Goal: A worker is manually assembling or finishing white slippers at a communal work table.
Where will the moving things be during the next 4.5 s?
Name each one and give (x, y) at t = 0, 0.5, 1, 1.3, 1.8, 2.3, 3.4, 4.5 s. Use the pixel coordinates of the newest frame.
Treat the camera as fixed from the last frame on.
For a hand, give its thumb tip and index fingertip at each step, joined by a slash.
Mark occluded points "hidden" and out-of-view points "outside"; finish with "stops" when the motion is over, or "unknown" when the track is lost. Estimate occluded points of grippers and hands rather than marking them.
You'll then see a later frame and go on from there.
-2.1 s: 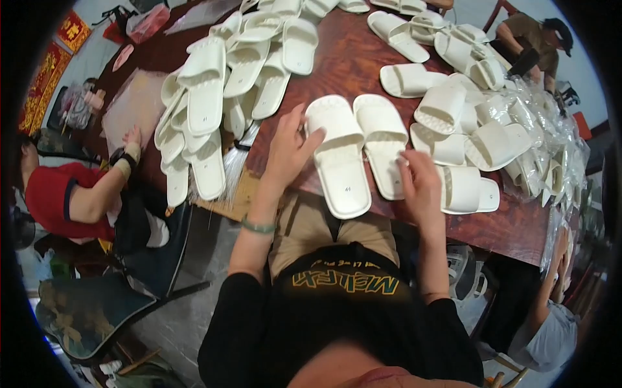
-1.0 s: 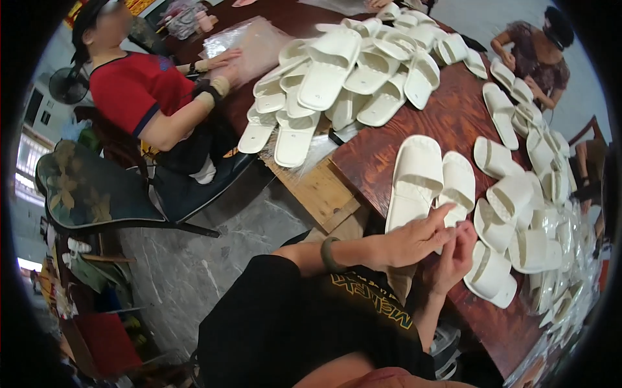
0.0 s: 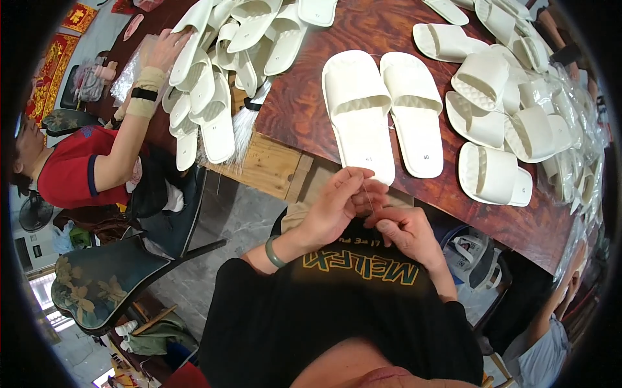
thin plastic loop fastener: (369, 201) (381, 163) (353, 49) (366, 52) (399, 60) (414, 69) (395, 38) (396, 42)
left hand: (357, 177)/(375, 175) (369, 127)/(387, 125) (324, 56)/(318, 64) (348, 54)/(340, 55) (386, 45)/(386, 43) (400, 62)/(401, 66) (398, 42)/(402, 44) (390, 33)/(398, 36)
right hand: (375, 221)/(371, 219) (380, 182)/(366, 183) (373, 133)/(359, 143) (375, 142)/(362, 149) (421, 189)/(416, 159) (411, 181)/(403, 154) (420, 105)/(422, 98) (410, 54)/(412, 48)

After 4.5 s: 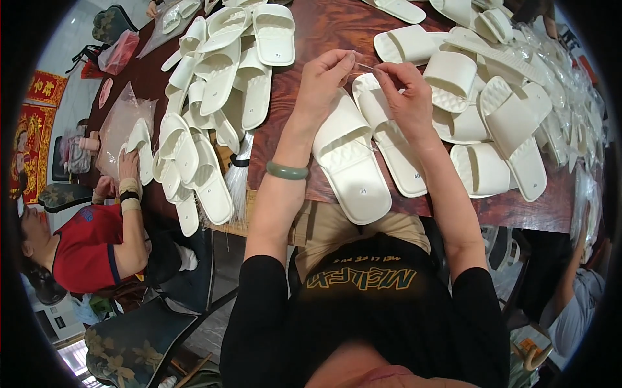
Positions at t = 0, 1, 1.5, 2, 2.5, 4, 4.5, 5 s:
white slipper: (350, 160) (350, 160) (350, 160) (350, 160) (350, 160) (350, 160) (350, 160) (326, 143)
thin plastic loop fastener: (362, 64) (372, 67) (372, 69) (375, 74) (373, 72) (381, 64) hidden hidden
left hand: (354, 57)/(361, 57) (364, 68)/(372, 65) (366, 67)/(372, 70) (366, 73)/(372, 74) (366, 72)/(372, 73) (130, 107)/(131, 100) (351, 203)/(356, 198) (371, 139)/(370, 137)
right hand: (378, 73)/(378, 66) (378, 73)/(379, 68) (376, 74)/(376, 72) (376, 76)/(376, 75) (377, 76)/(377, 75) (394, 61)/(392, 56) (377, 126)/(362, 98) (372, 110)/(358, 80)

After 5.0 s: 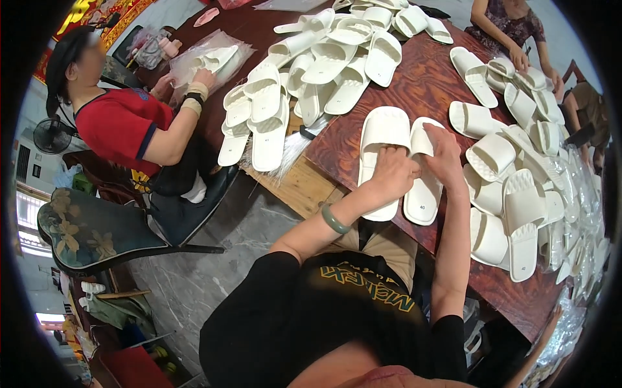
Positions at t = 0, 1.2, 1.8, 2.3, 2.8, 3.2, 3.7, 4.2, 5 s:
white slipper: (383, 155) (280, 70) (275, 77) stops
white slipper: (424, 173) (239, 51) (255, 68) stops
white slipper: (522, 221) (522, 221) (522, 221) (522, 221) (526, 213) (528, 225) (488, 228) (381, 178) (398, 155)
white slipper: (534, 156) (534, 156) (534, 156) (534, 156) (543, 140) (546, 158) (497, 127) (489, 164) (443, 180)
left hand: (416, 171)/(416, 170) (258, 70)/(261, 69) (238, 72)/(243, 69) (461, 225)/(457, 226) (525, 229)/(519, 226) (525, 213)/(520, 203) (464, 221)/(468, 206) (391, 139)/(394, 142) (359, 88)/(402, 111)
right hand: (427, 152)/(428, 125) (404, 137)/(390, 130) (432, 194)/(436, 181) (553, 188)/(558, 169) (564, 177)/(564, 163) (571, 187)/(576, 171) (525, 120)/(525, 100) (492, 130)/(470, 93) (419, 160)/(420, 151)

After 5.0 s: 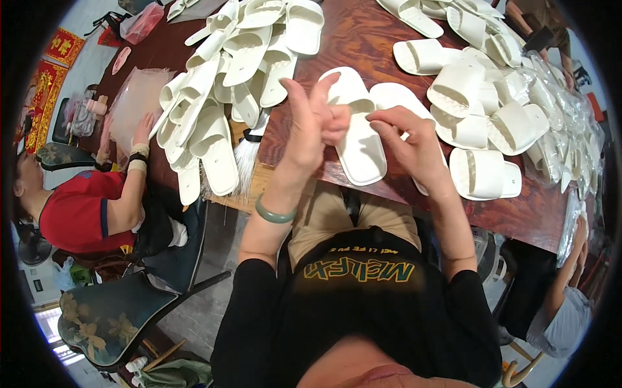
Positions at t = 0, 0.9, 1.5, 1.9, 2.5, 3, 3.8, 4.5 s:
thin plastic loop fastener: (358, 114) (357, 140) (372, 163) (354, 172) hidden hidden hidden hidden
left hand: (278, 77)/(340, 78) (373, 201)/(383, 210) (352, 142)/(365, 144) (357, 137)/(365, 139) (324, 73)/(314, 91) (341, 61)/(337, 64) (403, 94)/(397, 96) (414, 93)/(409, 97)
right hand: (377, 126)/(374, 116) (370, 136)/(372, 136) (378, 172)/(377, 158) (361, 191)/(347, 180) (365, 159)/(366, 148) (374, 160)/(374, 147) (400, 146)/(393, 147) (435, 154)/(432, 142)

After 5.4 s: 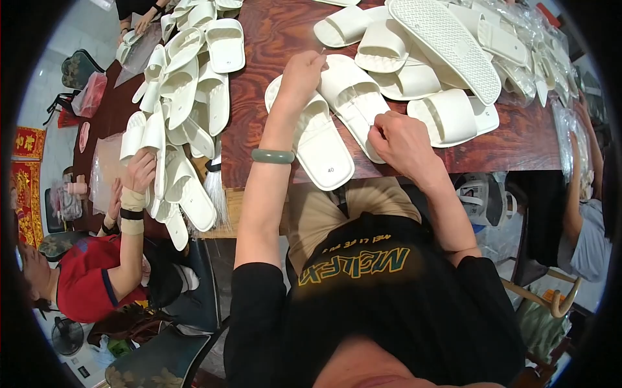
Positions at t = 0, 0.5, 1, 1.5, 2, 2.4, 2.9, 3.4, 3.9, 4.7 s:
thin plastic loop fastener: (323, 52) (318, 59) (286, 48) (297, 57) (304, 59) (311, 59) (305, 47) (297, 46) (301, 47) (303, 47)
left hand: (325, 57)/(324, 67) (313, 52)/(319, 62) (290, 49)/(301, 54) (297, 57)/(303, 68) (303, 61)/(310, 69) (310, 62)/(318, 70) (299, 46)/(307, 47) (279, 43)/(290, 40) (281, 43)/(289, 38) (296, 50)/(304, 48)
right hand: (378, 129)/(385, 134) (360, 106)/(368, 109) (351, 93)/(354, 94) (348, 92)/(353, 94) (347, 95)/(351, 98) (348, 97)/(350, 99) (330, 60)/(330, 47) (312, 55)/(307, 51) (312, 54)/(310, 50) (312, 52)/(311, 47)

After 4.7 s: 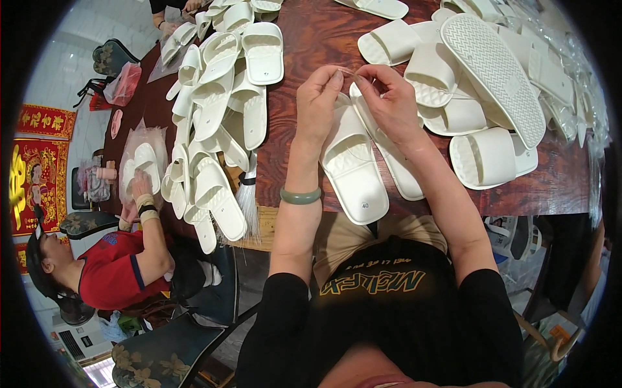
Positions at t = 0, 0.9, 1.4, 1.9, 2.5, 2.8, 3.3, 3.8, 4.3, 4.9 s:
thin plastic loop fastener: (348, 72) (359, 81) (357, 82) (357, 80) (363, 69) (366, 74) (344, 84) (347, 61) (372, 66) (375, 55)
left hand: (341, 74)/(350, 72) (352, 80)/(356, 76) (350, 83)/(353, 78) (351, 82)/(356, 78) (355, 71)/(359, 70) (355, 74)/(360, 73) (335, 83)/(341, 82) (296, 66)/(303, 67) (189, 179)/(181, 165) (378, 157)/(353, 149)
right hand: (358, 79)/(357, 73) (363, 82)/(363, 79) (361, 84)/(362, 81) (363, 83)/(364, 80) (374, 77)/(374, 76) (371, 81)/(370, 79) (350, 86)/(351, 85) (359, 66)/(357, 65) (366, 67)/(366, 64) (382, 60)/(378, 58)

